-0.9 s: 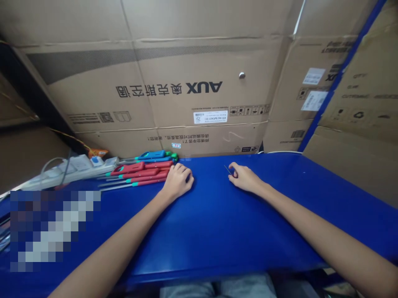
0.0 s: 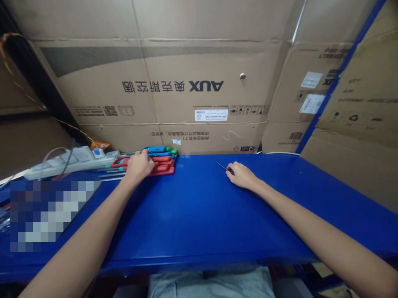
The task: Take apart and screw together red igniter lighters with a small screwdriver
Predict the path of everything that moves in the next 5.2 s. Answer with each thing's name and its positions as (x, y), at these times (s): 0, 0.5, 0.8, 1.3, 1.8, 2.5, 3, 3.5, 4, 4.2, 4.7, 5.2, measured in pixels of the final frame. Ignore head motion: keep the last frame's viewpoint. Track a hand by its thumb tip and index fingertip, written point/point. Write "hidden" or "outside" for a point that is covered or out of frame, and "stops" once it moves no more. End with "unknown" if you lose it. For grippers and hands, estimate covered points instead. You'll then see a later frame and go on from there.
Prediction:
small purple-handled screwdriver: (228, 170) (228, 170) (228, 171) (228, 169) (226, 156) (229, 162) (228, 168) (211, 172) (214, 169) (213, 170) (206, 171) (212, 172)
red igniter lighter body: (126, 162) (123, 161) (122, 160) (154, 141) (227, 182) (209, 182) (217, 193) (212, 192) stops
left hand: (148, 158)/(147, 153) (144, 159)/(141, 162) (140, 162)/(141, 160) (147, 144)/(161, 141) (225, 213)/(234, 209) (207, 190)/(199, 185) (211, 202)/(212, 189) (211, 199)/(205, 195) (211, 199)/(203, 195) (212, 199)/(203, 195) (211, 198)/(208, 193) (211, 200)/(207, 191)
right hand: (227, 172)/(228, 172) (227, 172)/(227, 172) (228, 172)/(227, 172) (227, 172)/(227, 173) (226, 163)/(225, 162) (226, 160)/(225, 162) (225, 157)/(225, 164) (203, 169)/(209, 174) (204, 167)/(213, 171) (204, 167)/(213, 172) (200, 180)/(203, 175) (207, 180)/(207, 169)

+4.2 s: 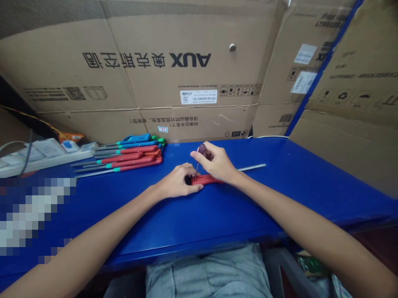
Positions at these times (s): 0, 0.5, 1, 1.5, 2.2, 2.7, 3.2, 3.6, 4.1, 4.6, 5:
small purple-handled screwdriver: (201, 155) (193, 158) (199, 157) (190, 154) (192, 155) (193, 154) (193, 156) (197, 158) (200, 157) (194, 167) (193, 165)
left hand: (203, 186)/(193, 183) (201, 186)/(199, 181) (202, 188)/(197, 179) (199, 156)/(196, 149) (200, 160)/(194, 148) (198, 159)/(197, 143) (198, 180)/(192, 168) (201, 186)/(192, 182) (199, 189)/(193, 184) (193, 180)/(192, 185) (190, 178)/(188, 182)
right hand: (191, 154)/(202, 159) (188, 168)/(192, 162) (196, 167)/(195, 155) (189, 171)/(186, 165) (189, 175)/(191, 172) (194, 174)/(190, 172) (194, 176)/(194, 170) (193, 174)/(193, 175) (197, 172)/(194, 164) (202, 170)/(201, 173) (201, 168)/(201, 170)

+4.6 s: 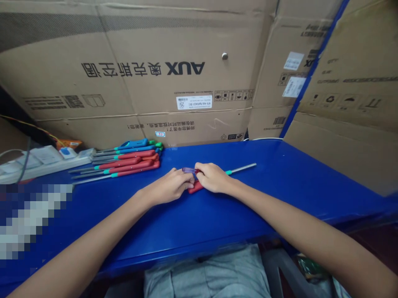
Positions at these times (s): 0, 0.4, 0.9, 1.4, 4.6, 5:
small purple-handled screwdriver: (192, 171) (190, 169) (189, 170) (190, 169) (289, 141) (202, 169)
red igniter lighter body: (197, 186) (194, 184) (192, 185) (192, 183) (203, 180) (192, 177)
left hand: (190, 183)/(190, 188) (187, 181)/(186, 185) (184, 182)/(185, 184) (178, 182)/(185, 181) (203, 190)/(201, 169) (194, 182)/(192, 180)
right hand: (199, 173)/(198, 176) (198, 171)/(198, 174) (198, 172)/(196, 175) (197, 172)/(196, 175) (283, 144)/(289, 149) (203, 183)/(204, 172)

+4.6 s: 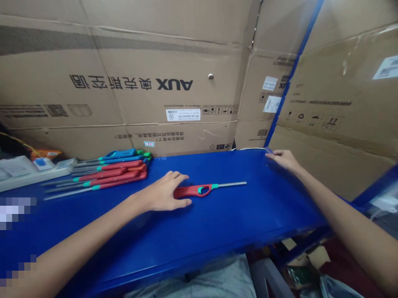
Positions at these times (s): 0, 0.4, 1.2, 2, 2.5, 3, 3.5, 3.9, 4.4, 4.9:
small purple-handled screwdriver: (271, 152) (190, 180) (188, 183) (209, 173) (205, 152) (197, 173) (197, 180) (198, 176) (204, 176) (208, 163)
red igniter lighter body: (190, 191) (181, 188) (173, 190) (164, 186) (169, 190) (172, 190) (171, 188) (170, 192) (167, 191) (181, 194)
red lighter casing half: hidden hidden hidden hidden hidden hidden hidden hidden (157, 171) (150, 184)
small green nozzle collar: hidden hidden hidden (212, 175) (202, 156) stops
metal nozzle tube with wires: hidden hidden hidden (192, 179) (202, 182) (200, 183) (197, 184) (196, 185) (196, 182) (202, 168)
green lighter trigger: hidden hidden hidden hidden hidden hidden hidden hidden (178, 189) (186, 175)
clear lighter gas tank: hidden hidden hidden hidden hidden hidden hidden hidden (155, 190) (167, 182)
left hand: (191, 202)/(190, 180) (182, 194)/(180, 191) (188, 194)/(179, 187) (173, 188)/(163, 187) (178, 194)/(178, 188) (183, 192)/(183, 187) (181, 192)/(183, 185) (175, 185)/(177, 178) (168, 175)/(166, 166) (163, 181)/(162, 171)
right hand: (266, 155)/(271, 160) (190, 194)/(192, 183) (189, 190)/(187, 187) (211, 181)/(212, 180) (200, 156)/(203, 153) (191, 184)/(193, 176) (190, 190)/(191, 185) (192, 183)/(194, 180) (200, 185)/(201, 182) (204, 172)/(204, 167)

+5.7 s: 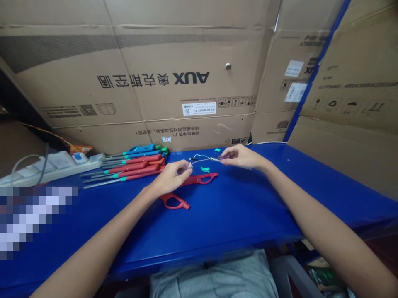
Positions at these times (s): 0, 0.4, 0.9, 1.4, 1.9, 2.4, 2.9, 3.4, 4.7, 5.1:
small purple-handled screwdriver: (227, 156) (211, 171) (208, 175) (212, 166) (230, 163) (184, 143) (199, 147) (211, 149) (191, 151) (195, 126)
metal nozzle tube with wires: (221, 161) (228, 167) (238, 176) (233, 173) (229, 170) (190, 149) (179, 153) (184, 152) (184, 155) (192, 126)
clear lighter gas tank: (184, 168) (193, 176) (192, 178) (183, 170) (184, 171) (183, 173) (184, 177) (188, 177) stops
left hand: (194, 170)/(191, 173) (200, 177)/(197, 182) (200, 179)/(194, 185) (191, 169)/(188, 173) (189, 169)/(186, 171) (190, 172)/(186, 175) (191, 177)/(186, 180) (194, 177)/(190, 179) stops
right hand: (221, 163)/(221, 162) (206, 176)/(203, 175) (205, 179)/(206, 182) (205, 170)/(202, 165) (226, 174)/(225, 168) (181, 141)/(187, 146) (179, 149)/(184, 148) (209, 155)/(211, 150) (193, 160)/(192, 155) (189, 134)/(192, 132)

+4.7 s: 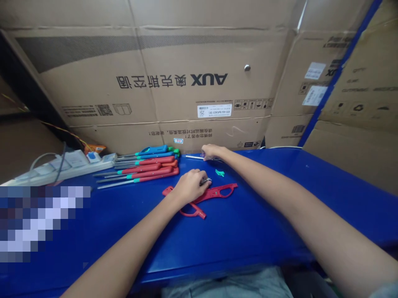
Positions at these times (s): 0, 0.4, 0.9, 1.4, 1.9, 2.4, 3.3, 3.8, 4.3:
small purple-handled screwdriver: (203, 153) (210, 128) (208, 153) (221, 158) (253, 151) (238, 149) (239, 174) (340, 171) (237, 155)
red igniter lighter body: (214, 193) (214, 193) (214, 193) (214, 193) (214, 193) (214, 193) (214, 193) (214, 193) (216, 184)
metal nozzle tube with wires: (197, 157) (207, 128) (202, 153) (207, 152) stops
green lighter trigger: (220, 173) (220, 173) (220, 173) (220, 173) (250, 158) (252, 157) (257, 155) stops
clear lighter gas tank: (205, 180) (205, 181) (206, 181) (207, 182) (207, 181) (208, 178) (240, 170) (337, 175) (343, 180)
left hand: (210, 182)/(205, 183) (210, 182)/(205, 183) (210, 182)/(205, 183) (211, 182)/(206, 183) (210, 182)/(207, 183) (211, 180)/(208, 178) (221, 177)/(214, 166) (209, 195)/(205, 183) (209, 183)/(203, 181)
right hand: (205, 162)/(203, 158) (204, 136)/(206, 134) (206, 150)/(204, 150) (216, 170)/(219, 166) (249, 155)/(253, 153) (237, 154)/(237, 153) (238, 175)/(235, 172) (327, 174)/(333, 172) (232, 158)/(232, 160)

